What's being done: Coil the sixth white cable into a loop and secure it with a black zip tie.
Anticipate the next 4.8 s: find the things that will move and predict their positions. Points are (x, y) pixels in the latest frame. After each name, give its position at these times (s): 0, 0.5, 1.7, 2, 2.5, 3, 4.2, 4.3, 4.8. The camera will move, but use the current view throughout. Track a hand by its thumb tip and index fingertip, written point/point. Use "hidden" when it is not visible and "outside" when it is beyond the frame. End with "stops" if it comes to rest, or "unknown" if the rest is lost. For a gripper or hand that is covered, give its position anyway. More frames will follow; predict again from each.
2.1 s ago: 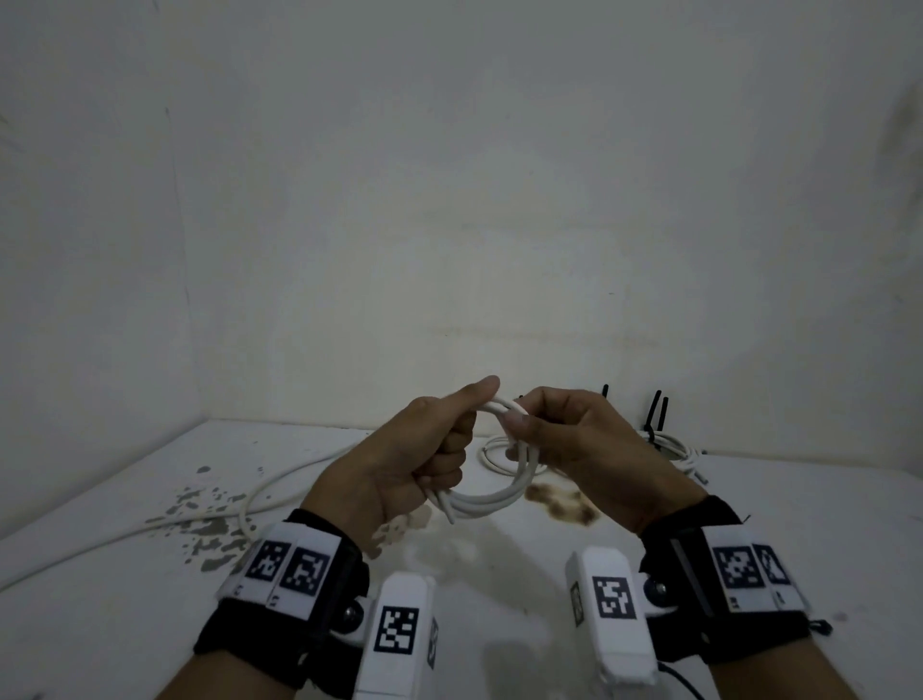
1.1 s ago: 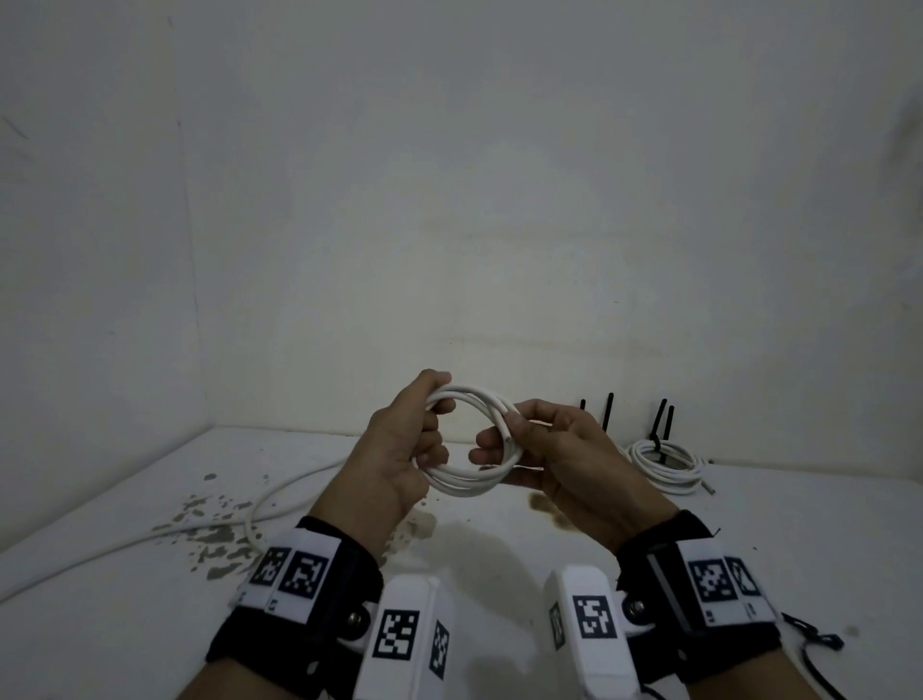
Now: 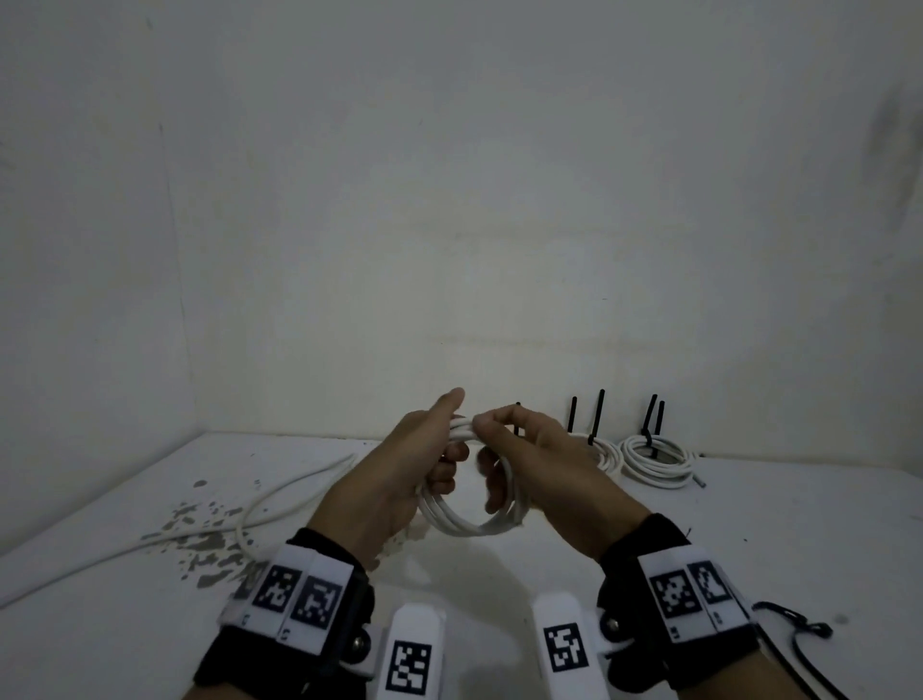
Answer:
white cable (sixth coil): (472, 479) (498, 479) (621, 540) (704, 563) (719, 563) (702, 565) (572, 522) (548, 521) (466, 500)
black zip tie: (779, 652) (779, 652) (779, 652) (829, 698) (836, 669) (848, 604) (574, 457) (532, 440) (469, 436)
left hand: (460, 391)/(476, 432) (484, 418)/(470, 451) (609, 467)/(608, 514) (692, 490)/(684, 528) (694, 489)/(686, 523) (663, 494)/(674, 527) (565, 442)/(557, 464) (549, 439)/(541, 461) (474, 427)/(473, 444)
right hand: (479, 418)/(471, 435) (501, 405)/(500, 434) (767, 612)/(842, 658) (813, 660)/(832, 678) (825, 646)/(835, 658) (830, 570)/(833, 576) (565, 489)/(570, 478) (542, 487)/(546, 473) (488, 429)/(493, 438)

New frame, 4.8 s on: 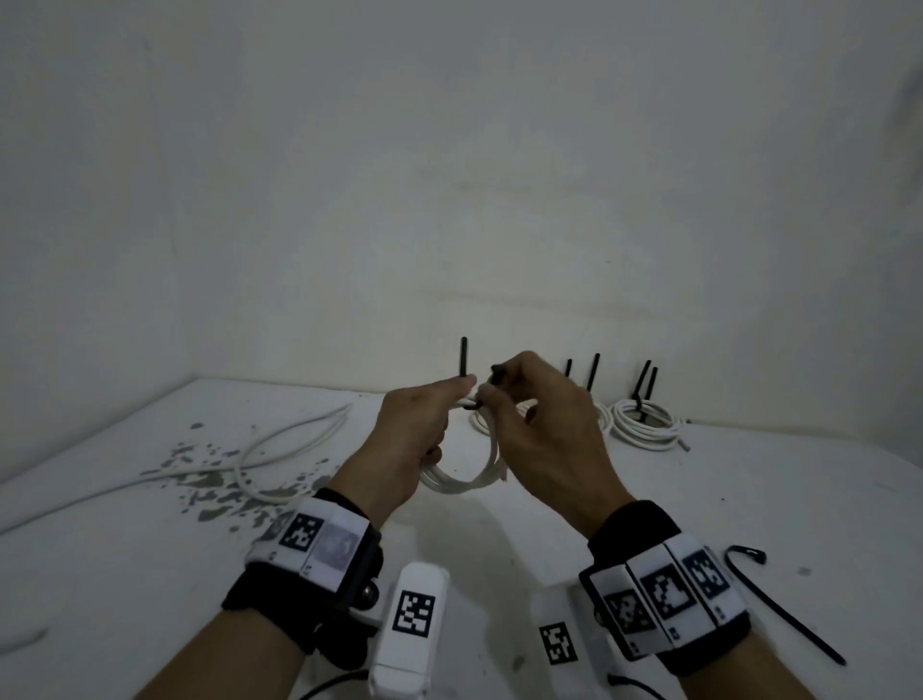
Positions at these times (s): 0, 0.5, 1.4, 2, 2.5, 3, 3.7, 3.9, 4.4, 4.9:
white cable (sixth coil): (463, 450) (460, 450) (454, 455) (456, 441) (487, 453) (497, 469) (478, 446) (474, 444) (444, 439) (457, 420)
black zip tie: (469, 390) (468, 394) (481, 386) (484, 403) (491, 398) (537, 390) (514, 375) (509, 375) (471, 380) (451, 345)
left hand: (474, 381)/(472, 397) (464, 384)/(473, 377) (463, 391)/(485, 376) (481, 370)/(497, 383) (497, 377)/(476, 405) (511, 406)/(504, 433) (495, 375)/(487, 401) (487, 361)/(477, 405) (441, 370)/(440, 403) (424, 371)/(440, 389)
right hand: (489, 381)/(494, 391) (491, 373)/(482, 365) (496, 374)/(489, 357) (493, 368)/(490, 377) (503, 357)/(509, 381) (565, 326)/(562, 354) (565, 323)/(561, 346) (555, 325)/(550, 350) (494, 339)/(502, 368) (466, 438)/(492, 411)

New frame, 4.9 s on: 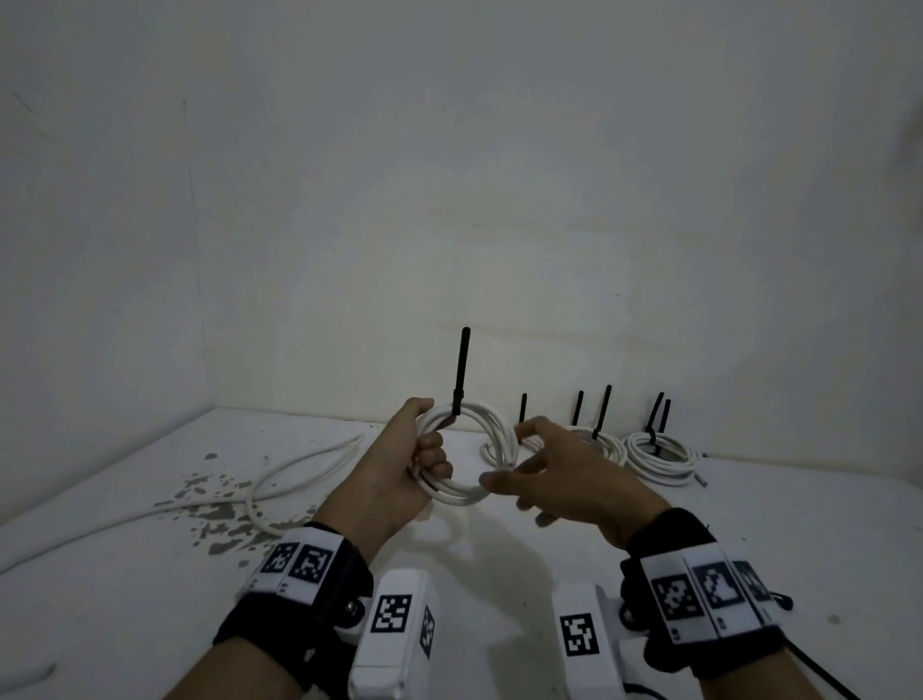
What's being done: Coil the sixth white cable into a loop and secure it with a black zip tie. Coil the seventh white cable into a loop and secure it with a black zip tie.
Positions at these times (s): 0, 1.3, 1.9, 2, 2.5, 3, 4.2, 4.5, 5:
white cable (sixth coil): (466, 453) (518, 440) stops
black zip tie: (460, 378) (518, 408) stops
white cable (seventh coil): (249, 498) (249, 498) (249, 498) (249, 498) (249, 498) (137, 518) (321, 379) (380, 357) (419, 340)
left hand: (434, 404)/(449, 422) (492, 455)/(496, 460) (448, 448)/(442, 439) (407, 453)/(403, 443) (47, 568)/(15, 527) outside (81, 284)/(106, 263) (238, 268)/(246, 260) (271, 270)/(273, 263)
right hand: (476, 472)/(501, 444) (534, 454)/(536, 465) (489, 461)/(503, 470) (456, 464)/(472, 464) (176, 536)/(179, 510) (244, 514)/(251, 478) (585, 478)/(588, 478) (482, 465)/(495, 451) (439, 375)/(406, 443)

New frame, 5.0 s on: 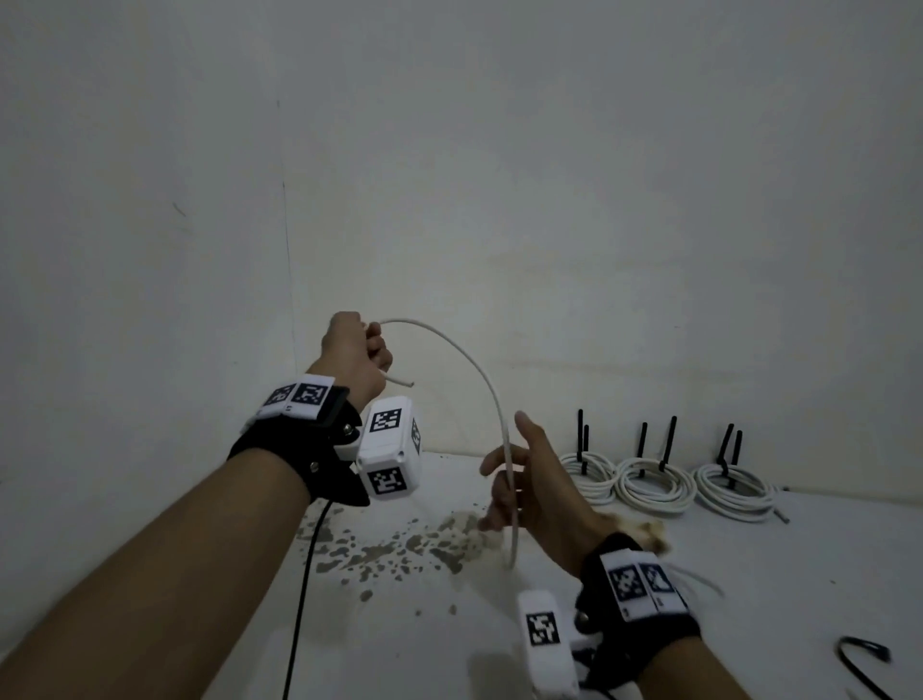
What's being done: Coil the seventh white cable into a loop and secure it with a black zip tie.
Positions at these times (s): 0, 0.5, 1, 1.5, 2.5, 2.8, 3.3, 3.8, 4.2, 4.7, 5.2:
white cable (seventh coil): (487, 382) (454, 437) (523, 448) (557, 477) (514, 477) (501, 475) (482, 478) (453, 443) (485, 459) (499, 443) (534, 471)
left hand: (363, 329)/(366, 324) (457, 340)/(469, 336) (517, 411)/(540, 433) (542, 413)/(500, 446) (517, 427)/(483, 457) (495, 423)/(464, 452) (463, 416)/(443, 453) (396, 423)/(399, 432) (426, 427)/(419, 426) (484, 435)/(491, 444) (538, 459)/(559, 487)
right hand: (509, 417)/(482, 479) (469, 467)/(482, 480) (550, 386)/(571, 416) (569, 452)/(572, 440) (592, 439)/(607, 452) (591, 451)/(630, 472) (605, 407)/(625, 440) (581, 481)/(550, 491) (541, 457)/(553, 485) (488, 445)/(493, 485) (546, 420)/(548, 461)

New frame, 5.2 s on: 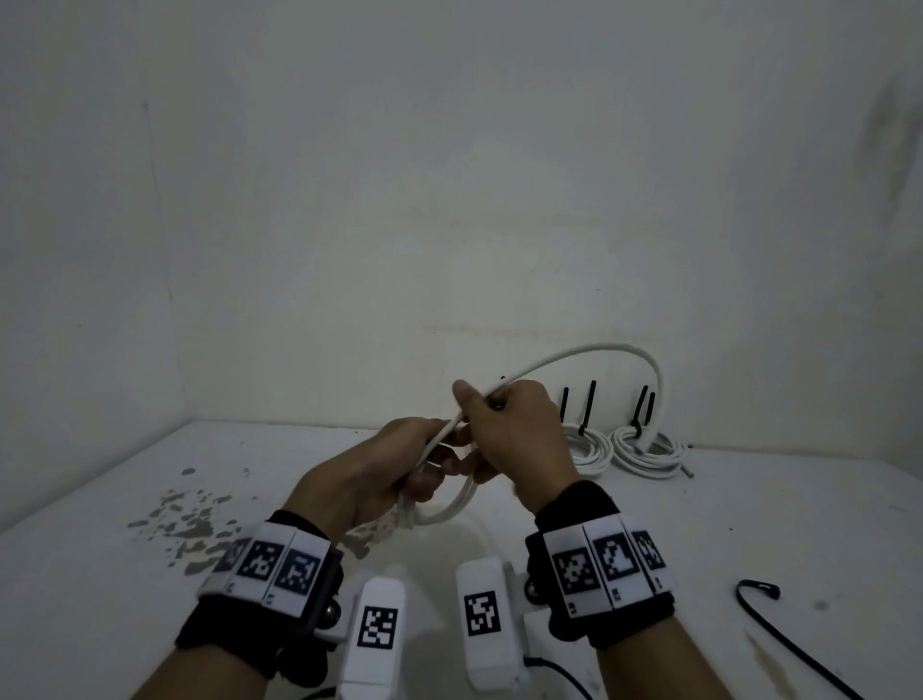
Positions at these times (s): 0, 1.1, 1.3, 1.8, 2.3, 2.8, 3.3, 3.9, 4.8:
white cable (seventh coil): (450, 440) (416, 435) (419, 430) (434, 417) (445, 396) (414, 393) (384, 429) (398, 427) (387, 411)
left hand: (451, 425)/(473, 455) (383, 390)/(357, 421) (385, 383)/(360, 416) (402, 367)/(385, 408) (410, 352)/(390, 396) (380, 343)/(348, 383) (374, 372)/(337, 408) (358, 371)/(336, 399) (372, 362)/(359, 382)
right hand: (459, 381)/(461, 426) (474, 386)/(474, 359) (505, 354)/(510, 365) (460, 365)/(447, 366) (470, 407)/(476, 373) (454, 420)/(482, 444) (539, 375)/(539, 427) (484, 432)/(463, 389) (379, 456)/(420, 451)

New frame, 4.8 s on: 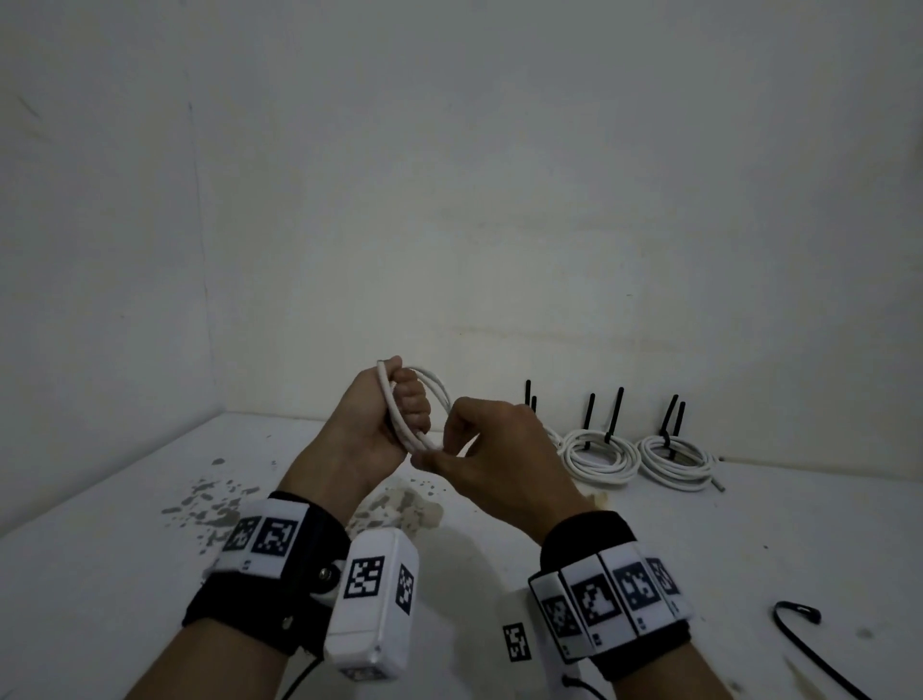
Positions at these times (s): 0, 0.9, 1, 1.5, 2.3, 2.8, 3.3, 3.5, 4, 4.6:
white cable (seventh coil): (418, 410) (442, 456) (450, 463) (475, 458) (497, 466) (480, 444) (471, 436) (473, 440) (462, 441) (463, 442)
left hand: (403, 360)/(391, 380) (430, 347)/(443, 424) (440, 349)/(446, 426) (480, 374)/(471, 430) (512, 393)/(481, 426) (478, 379)/(481, 415) (467, 369)/(475, 409) (473, 373)/(476, 414) (468, 383)/(484, 393) (456, 354)/(466, 388)
right hand: (410, 454)/(450, 451) (439, 397)/(445, 413) (453, 395)/(456, 412) (496, 381)/(489, 400) (509, 398)/(516, 401) (504, 390)/(499, 403) (493, 393)/(487, 395) (494, 394)/(495, 406) (482, 395)/(488, 402) (488, 408)/(496, 420)

